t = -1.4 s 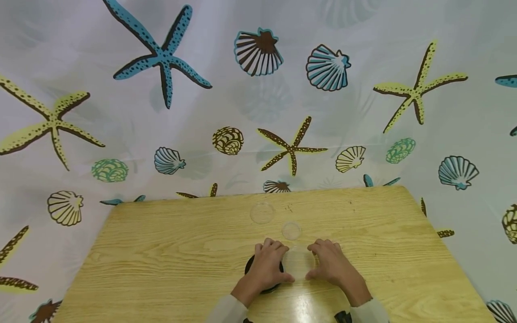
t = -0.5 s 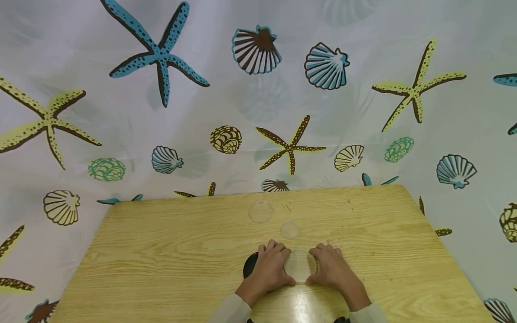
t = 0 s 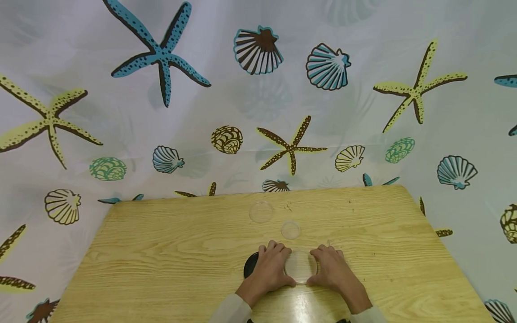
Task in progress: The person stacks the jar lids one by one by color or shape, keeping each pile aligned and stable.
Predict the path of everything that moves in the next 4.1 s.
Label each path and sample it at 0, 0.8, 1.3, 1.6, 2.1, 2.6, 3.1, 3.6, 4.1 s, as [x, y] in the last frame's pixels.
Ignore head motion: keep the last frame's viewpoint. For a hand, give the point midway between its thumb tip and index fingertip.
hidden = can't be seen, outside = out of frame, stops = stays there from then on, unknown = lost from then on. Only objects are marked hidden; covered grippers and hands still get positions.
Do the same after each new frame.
left hand: [278, 256] [275, 248] [265, 236] [259, 228] [251, 216] [244, 206] stops
right hand: [289, 257] [292, 248] [287, 234] [284, 227] [274, 216] [266, 208] [260, 204] [256, 206] [254, 206]

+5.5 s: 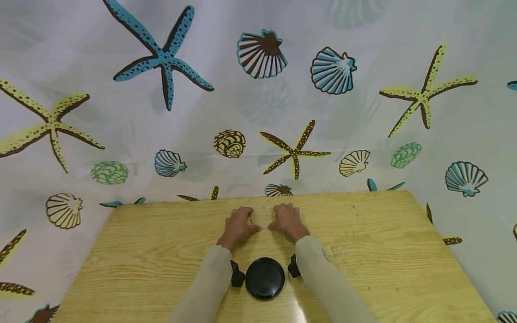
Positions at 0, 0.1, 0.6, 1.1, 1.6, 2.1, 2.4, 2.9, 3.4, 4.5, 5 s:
medium clear lid: [263, 217] [262, 217] [265, 215] [267, 213] [269, 212] [273, 214] [275, 216] [278, 221] [283, 226] [295, 245] [298, 253]
left hand: [244, 212] [245, 212] [246, 211] [247, 208] [248, 208] [252, 210] [253, 212] [257, 216] [261, 220] [272, 236] [274, 243]
right hand: [256, 214] [256, 214] [258, 211] [260, 207] [261, 207] [265, 209] [267, 210] [271, 214] [275, 220] [287, 237] [288, 243]

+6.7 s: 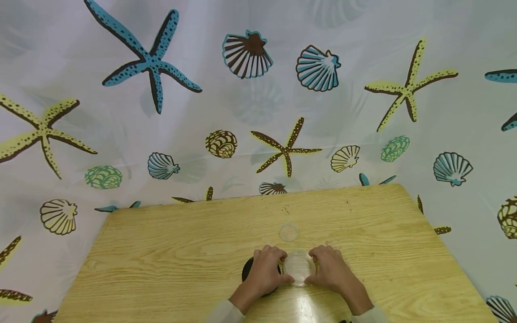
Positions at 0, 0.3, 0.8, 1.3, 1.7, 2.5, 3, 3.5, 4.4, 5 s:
left hand: [275, 258] [275, 260] [275, 261] [275, 260] [275, 260] [274, 255] [270, 243] [268, 232] [266, 224] [267, 225]
right hand: [289, 257] [289, 259] [289, 260] [288, 261] [288, 261] [289, 255] [289, 239] [285, 226] [278, 223] [277, 228]

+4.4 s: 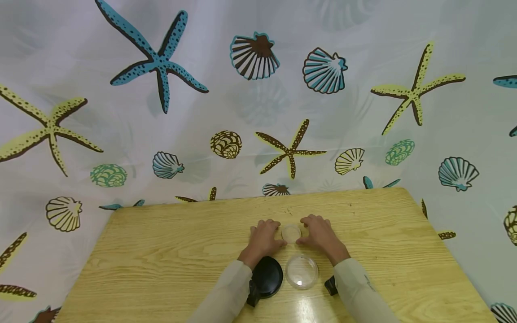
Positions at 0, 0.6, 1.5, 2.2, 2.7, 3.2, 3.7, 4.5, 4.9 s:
small clear lid: [291, 233] [291, 233] [291, 233] [294, 232] [296, 234] [298, 239] [299, 249] [301, 261] [301, 265]
left hand: [268, 225] [270, 227] [270, 227] [273, 225] [274, 226] [276, 232] [277, 240] [278, 251] [280, 255]
right hand: [281, 224] [279, 229] [280, 229] [281, 226] [283, 228] [284, 233] [285, 241] [287, 251] [287, 256]

